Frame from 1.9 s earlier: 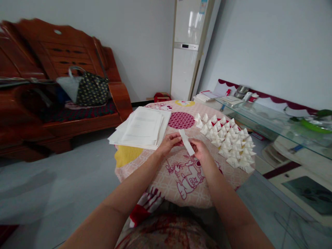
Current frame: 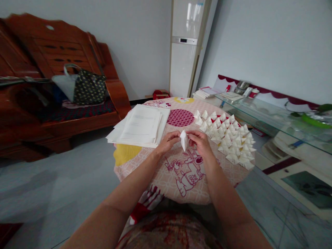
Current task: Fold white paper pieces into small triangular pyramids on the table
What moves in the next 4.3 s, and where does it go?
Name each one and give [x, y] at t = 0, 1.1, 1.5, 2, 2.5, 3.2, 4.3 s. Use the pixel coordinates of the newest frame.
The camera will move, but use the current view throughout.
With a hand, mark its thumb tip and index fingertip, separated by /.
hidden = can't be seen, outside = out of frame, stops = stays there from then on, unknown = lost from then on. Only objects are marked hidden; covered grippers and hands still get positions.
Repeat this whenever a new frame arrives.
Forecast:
right hand: [188, 136]/[187, 134] [188, 140]/[187, 141] [187, 139]/[187, 141] [187, 137]/[187, 141] [185, 138]/[187, 142] stops

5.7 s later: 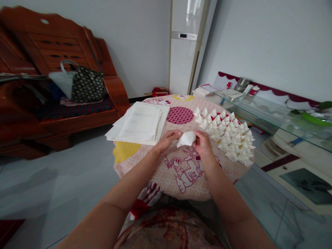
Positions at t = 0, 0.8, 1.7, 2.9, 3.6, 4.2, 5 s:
folded white paper piece: [187, 139] [177, 130] [181, 135] [184, 143] [184, 142] [183, 143] [185, 132]
left hand: [183, 134]/[181, 140] [171, 127]/[169, 129] [182, 136]/[181, 130] [183, 137]/[181, 139] [183, 137]/[183, 135] [185, 135]/[181, 139] [184, 131]/[182, 132]
right hand: [193, 130]/[194, 136] [189, 134]/[188, 133] [186, 136]/[184, 135] [185, 136]/[187, 140] [185, 137]/[185, 139] [186, 134]/[186, 139] [187, 131]/[191, 134]

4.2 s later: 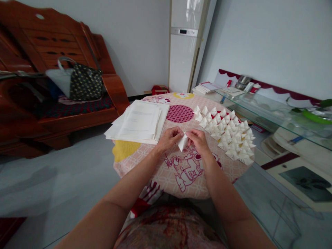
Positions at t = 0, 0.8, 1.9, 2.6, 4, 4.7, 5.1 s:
folded white paper piece: [183, 142] [185, 131] [184, 142] stops
left hand: [185, 134]/[181, 138] [184, 129]/[182, 131] [182, 139]/[184, 142] [185, 147]/[186, 146] [178, 138]/[184, 138] [180, 141]/[186, 135] [183, 139]/[186, 136]
right hand: [186, 132]/[186, 138] [187, 130]/[191, 133] [185, 139]/[188, 138] [191, 141]/[191, 141] [190, 141]/[189, 140] stops

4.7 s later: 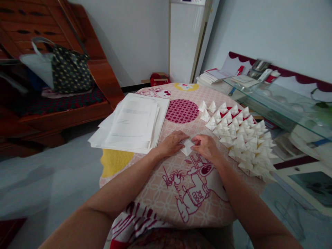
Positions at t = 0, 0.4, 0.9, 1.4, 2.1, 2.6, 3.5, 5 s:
folded white paper piece: [187, 147] [187, 147] [185, 145] [186, 134] [187, 144] stops
left hand: [183, 145]/[189, 138] [186, 143]/[189, 139] [184, 139]/[181, 139] [185, 139]/[183, 128] [181, 143]/[187, 142] [181, 149]/[188, 147] [183, 143]/[183, 145] [186, 140]/[183, 140]
right hand: [192, 147]/[191, 142] [192, 147]/[191, 142] [191, 140]/[192, 138] [191, 137]/[193, 140] [193, 143]/[191, 140] [195, 147]/[191, 148] [191, 144]/[191, 148] [194, 143]/[196, 145]

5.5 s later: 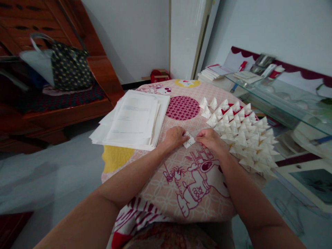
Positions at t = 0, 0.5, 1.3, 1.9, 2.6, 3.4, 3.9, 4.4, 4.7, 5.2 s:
left hand: [186, 137]/[183, 138] [185, 138]/[182, 139] [180, 136]/[177, 140] [179, 136]/[176, 137] [180, 138]/[178, 137] [179, 138]/[178, 136] [181, 139]/[181, 138] [188, 140]/[187, 138] [191, 142]/[189, 142] [190, 137]/[186, 139]
right hand: [196, 139]/[197, 141] [190, 138]/[188, 138] [187, 139]/[188, 139] [187, 139]/[188, 138] [186, 138]/[187, 139] [188, 139]/[188, 139] [194, 140]/[194, 140] [196, 132]/[198, 136] [195, 133]/[197, 135] [191, 134]/[194, 137]

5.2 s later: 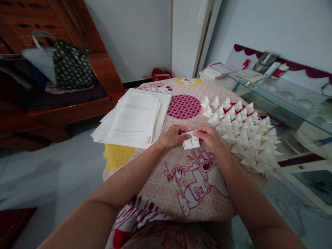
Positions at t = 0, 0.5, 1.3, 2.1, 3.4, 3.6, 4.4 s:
folded white paper piece: [191, 140] [191, 129] [185, 140] [188, 139] stops
left hand: [191, 136]/[187, 138] [185, 133]/[184, 133] [179, 143]/[182, 143] [182, 138]/[182, 142] [182, 137]/[178, 140] stops
right hand: [192, 132]/[195, 137] [194, 131]/[198, 138] [188, 148]/[188, 149] [192, 141]/[192, 144] [192, 140]/[194, 143] [193, 140]/[194, 143] [190, 141]/[193, 140]

